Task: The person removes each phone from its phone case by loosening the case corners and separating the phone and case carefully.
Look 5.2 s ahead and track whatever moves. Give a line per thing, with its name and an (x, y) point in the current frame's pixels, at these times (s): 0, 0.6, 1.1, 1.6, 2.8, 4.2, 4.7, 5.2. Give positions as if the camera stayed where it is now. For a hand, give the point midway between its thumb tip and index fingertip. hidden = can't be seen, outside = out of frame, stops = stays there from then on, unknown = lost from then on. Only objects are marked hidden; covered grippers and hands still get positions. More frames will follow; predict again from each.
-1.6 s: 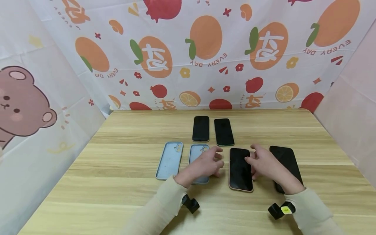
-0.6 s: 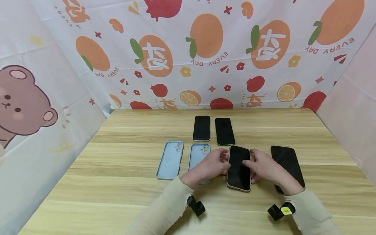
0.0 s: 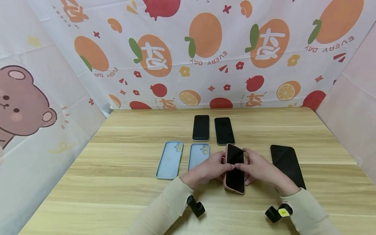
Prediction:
black-screen smartphone: (235, 168) (233, 166) (235, 167) (235, 166) (235, 164) (229, 154) stops
pink phone case: (234, 169) (233, 167) (235, 168) (235, 167) (235, 166) (229, 156) stops
left hand: (225, 164) (222, 161) (224, 160) (224, 158) (223, 156) (214, 148) stops
right hand: (229, 157) (232, 149) (235, 145) (237, 144) (237, 142) (228, 165) stops

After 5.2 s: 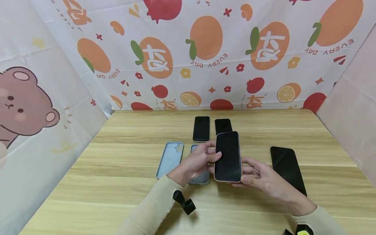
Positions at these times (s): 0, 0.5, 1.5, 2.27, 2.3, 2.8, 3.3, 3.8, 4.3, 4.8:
black-screen smartphone: (227, 156) (227, 157) (227, 156) (228, 158) (228, 158) (232, 154) (241, 145) (250, 140) (250, 135) (249, 133)
pink phone case: (227, 157) (226, 157) (226, 157) (228, 159) (228, 159) (229, 156) (224, 158) (224, 164) (226, 166) (226, 168)
left hand: (213, 149) (213, 150) (213, 152) (213, 153) (213, 153) (213, 150) (206, 150) (207, 152) (211, 155) (211, 157)
right hand: (227, 169) (227, 171) (231, 164) (228, 166) (228, 165) (232, 162) (242, 152) (249, 145) (249, 138) (248, 136)

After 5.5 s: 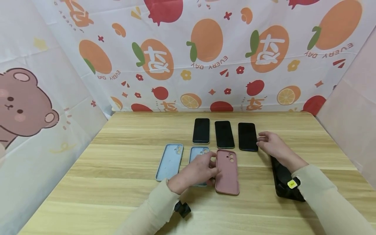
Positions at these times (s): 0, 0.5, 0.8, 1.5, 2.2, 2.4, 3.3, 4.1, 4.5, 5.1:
large black smartphone: (284, 175) (284, 175) (284, 175) (284, 175) (288, 175) (285, 174) (283, 176) (271, 167) (262, 171) (255, 173)
black phone case: (284, 176) (284, 176) (284, 176) (284, 176) (288, 176) (285, 175) (282, 177) (271, 167) (262, 171) (255, 173)
left hand: (210, 164) (210, 159) (222, 157) (246, 162) (258, 166) (261, 167) (266, 170) (255, 157) (247, 159) (241, 165)
right hand: (248, 138) (256, 136) (267, 139) (282, 157) (284, 164) (281, 165) (271, 166) (266, 147) (259, 148) (254, 149)

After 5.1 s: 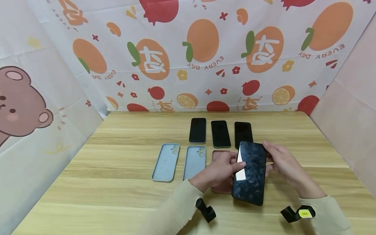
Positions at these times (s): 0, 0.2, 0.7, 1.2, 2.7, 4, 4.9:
large black smartphone: (250, 172) (250, 173) (249, 172) (248, 171) (240, 158) (238, 158) (238, 161)
black phone case: (250, 173) (250, 174) (249, 172) (248, 172) (240, 159) (238, 159) (238, 161)
left hand: (236, 164) (237, 163) (235, 162) (234, 161) (224, 149) (222, 150) (223, 153)

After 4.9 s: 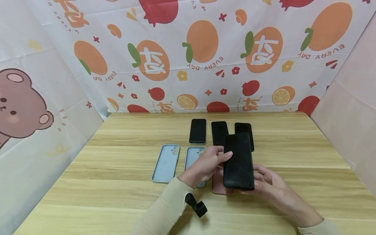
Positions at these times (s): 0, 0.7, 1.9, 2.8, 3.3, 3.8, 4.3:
large black smartphone: (239, 161) (237, 159) (248, 160) (262, 151) (271, 146) (271, 143) (271, 141)
black phone case: (239, 161) (237, 160) (241, 162) (242, 158) (250, 172) (252, 177) (252, 178)
left hand: (223, 154) (220, 155) (228, 156) (223, 146) (235, 161) (238, 169) (239, 173)
right hand: (239, 173) (241, 167) (250, 168) (266, 160) (273, 153) (273, 148) (272, 147)

